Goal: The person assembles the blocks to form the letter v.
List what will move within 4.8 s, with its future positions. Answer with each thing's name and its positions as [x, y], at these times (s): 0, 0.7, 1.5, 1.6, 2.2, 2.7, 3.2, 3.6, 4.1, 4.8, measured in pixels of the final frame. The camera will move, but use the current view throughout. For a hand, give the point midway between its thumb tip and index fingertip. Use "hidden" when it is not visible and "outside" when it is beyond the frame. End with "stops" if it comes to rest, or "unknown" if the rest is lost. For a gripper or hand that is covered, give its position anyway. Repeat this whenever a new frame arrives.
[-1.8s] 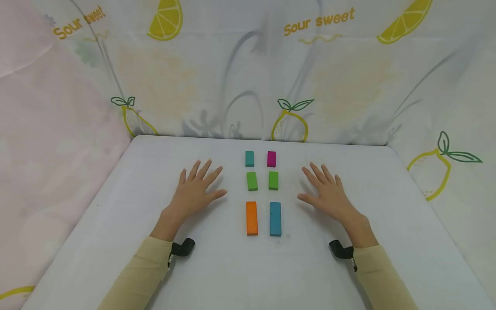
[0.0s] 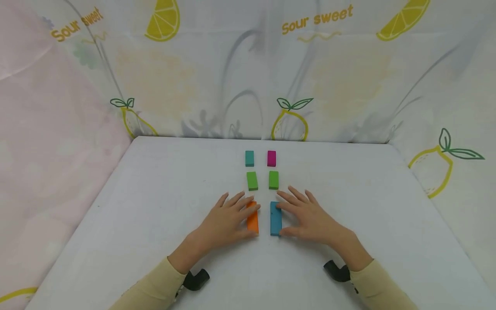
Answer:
long blue block: [276, 219] [276, 219] [276, 219] [276, 219] [276, 218] [276, 218] [276, 218] [276, 218] [276, 211] [275, 206]

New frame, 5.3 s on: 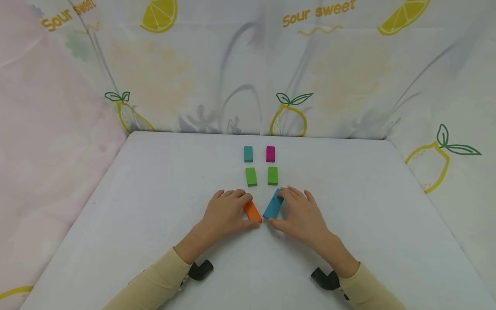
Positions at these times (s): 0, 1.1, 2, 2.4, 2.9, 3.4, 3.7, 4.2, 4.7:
left hand: [250, 214] [250, 214] [250, 214] [250, 214] [250, 214] [249, 213] [253, 215] [262, 225] [266, 231]

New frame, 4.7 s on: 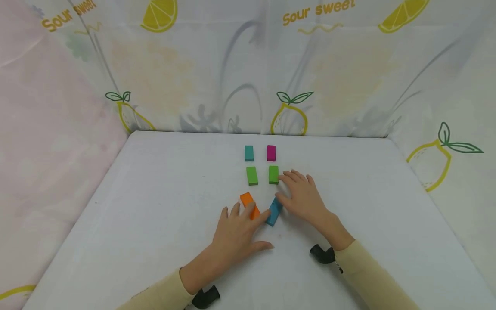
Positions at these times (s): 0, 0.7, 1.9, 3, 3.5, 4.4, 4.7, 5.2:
short green block: [274, 175] [274, 175] [273, 175] [276, 174] [280, 176] [286, 178] [287, 181] [286, 185]

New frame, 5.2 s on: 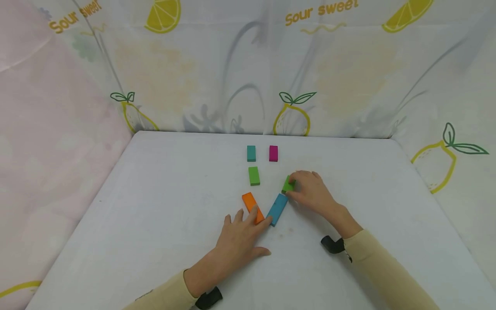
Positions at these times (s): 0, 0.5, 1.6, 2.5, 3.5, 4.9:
right hand: [284, 189] [283, 190] [282, 190] [282, 191] [281, 191] [279, 175]

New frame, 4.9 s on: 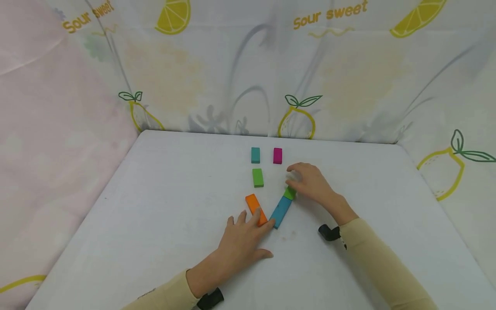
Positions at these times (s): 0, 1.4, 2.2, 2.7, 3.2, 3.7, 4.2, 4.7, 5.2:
right hand: [284, 177] [281, 167] [280, 163] [279, 159] [278, 158] [277, 157] stops

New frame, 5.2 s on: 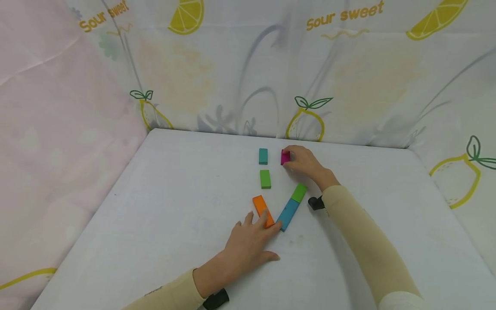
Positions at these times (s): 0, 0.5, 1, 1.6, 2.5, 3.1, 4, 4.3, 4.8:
short magenta block: [285, 157] [287, 156] [289, 155] [291, 151] [298, 151] [300, 154] [304, 159] [306, 161] [306, 164]
right hand: [281, 158] [282, 158] [283, 155] [286, 152] [293, 152] [295, 156] [299, 161] [301, 163] [302, 166]

